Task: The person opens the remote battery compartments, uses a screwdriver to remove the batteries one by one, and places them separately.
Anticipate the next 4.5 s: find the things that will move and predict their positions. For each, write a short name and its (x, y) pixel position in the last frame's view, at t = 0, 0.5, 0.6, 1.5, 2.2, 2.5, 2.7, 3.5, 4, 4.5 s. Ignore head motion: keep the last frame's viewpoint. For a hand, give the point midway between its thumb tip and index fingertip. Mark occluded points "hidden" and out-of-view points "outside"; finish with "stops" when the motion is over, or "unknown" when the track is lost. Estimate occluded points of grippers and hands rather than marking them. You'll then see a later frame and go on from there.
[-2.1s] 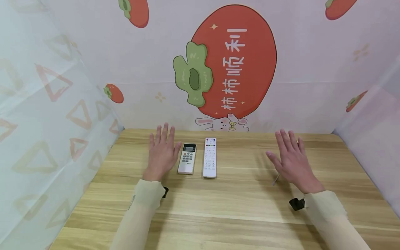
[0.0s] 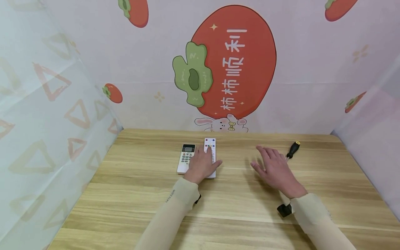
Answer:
long white TV remote: (210, 158) (210, 157) (210, 157) (215, 159) (222, 161) (227, 162) (229, 165) (236, 175) stops
left hand: (212, 155) (212, 158) (211, 158) (213, 161) (217, 163) (220, 165) (222, 167) (228, 175) (229, 174) (220, 161)
right hand: (252, 156) (251, 157) (251, 157) (251, 158) (251, 158) (251, 158) (249, 162) (245, 173) (243, 175) (241, 175)

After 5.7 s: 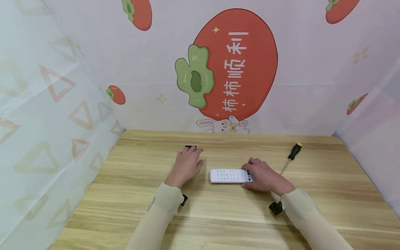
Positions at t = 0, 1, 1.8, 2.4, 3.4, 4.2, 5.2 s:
long white TV remote: (236, 176) (237, 170) (239, 163) stops
right hand: (239, 179) (241, 174) (242, 166) (243, 164) (242, 164) (242, 166) (236, 166)

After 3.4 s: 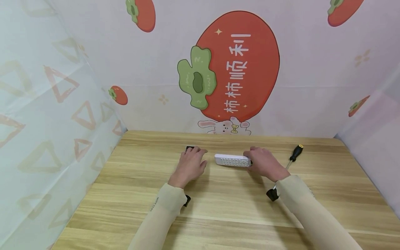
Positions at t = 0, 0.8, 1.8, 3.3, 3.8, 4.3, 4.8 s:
long white TV remote: (240, 161) (240, 163) (240, 164) (238, 170) stops
right hand: (244, 165) (244, 167) (238, 167) (235, 173) (237, 171) (249, 168) (260, 164)

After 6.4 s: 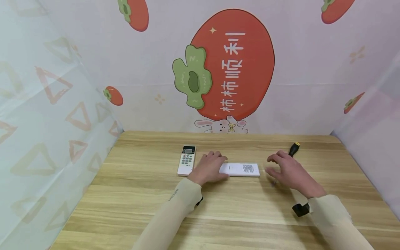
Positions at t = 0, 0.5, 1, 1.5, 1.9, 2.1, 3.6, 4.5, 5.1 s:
long white TV remote: (234, 169) (234, 169) (234, 163) (232, 161) stops
white battery cover: (220, 169) (220, 169) (220, 169) (220, 169) (220, 169) (220, 169) (220, 169) (226, 172) (230, 174)
left hand: (225, 169) (226, 172) (225, 168) (225, 167) (226, 168) (226, 168) (200, 160) stops
right hand: (265, 167) (264, 167) (263, 166) (259, 167) (256, 168) (254, 169) (239, 168) (226, 160) (224, 162)

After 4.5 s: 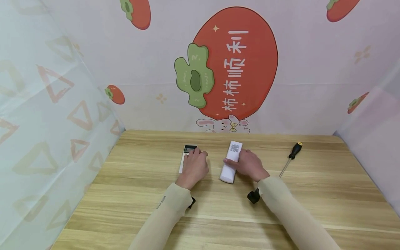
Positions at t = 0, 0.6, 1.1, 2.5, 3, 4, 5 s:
long white TV remote: (231, 162) (231, 162) (235, 161) (248, 160) stops
white battery cover: (228, 172) (232, 173) (237, 174) (250, 173) stops
left hand: (203, 159) (203, 159) (202, 159) (206, 159) (207, 160) (246, 169) (247, 169)
right hand: (228, 159) (226, 162) (230, 161) (244, 160) (249, 159) (252, 169) (248, 172)

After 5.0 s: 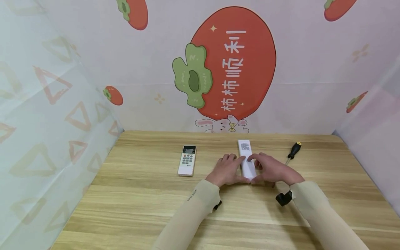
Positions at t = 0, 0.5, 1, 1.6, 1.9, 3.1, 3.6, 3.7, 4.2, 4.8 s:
white battery cover: (249, 170) (248, 170) (249, 170) (249, 169) (249, 169) (251, 168) (252, 166) (254, 164) (266, 155) (264, 153)
right hand: (247, 172) (247, 171) (247, 171) (248, 171) (247, 170) (250, 160) (252, 158) (254, 157) (266, 149) (263, 147)

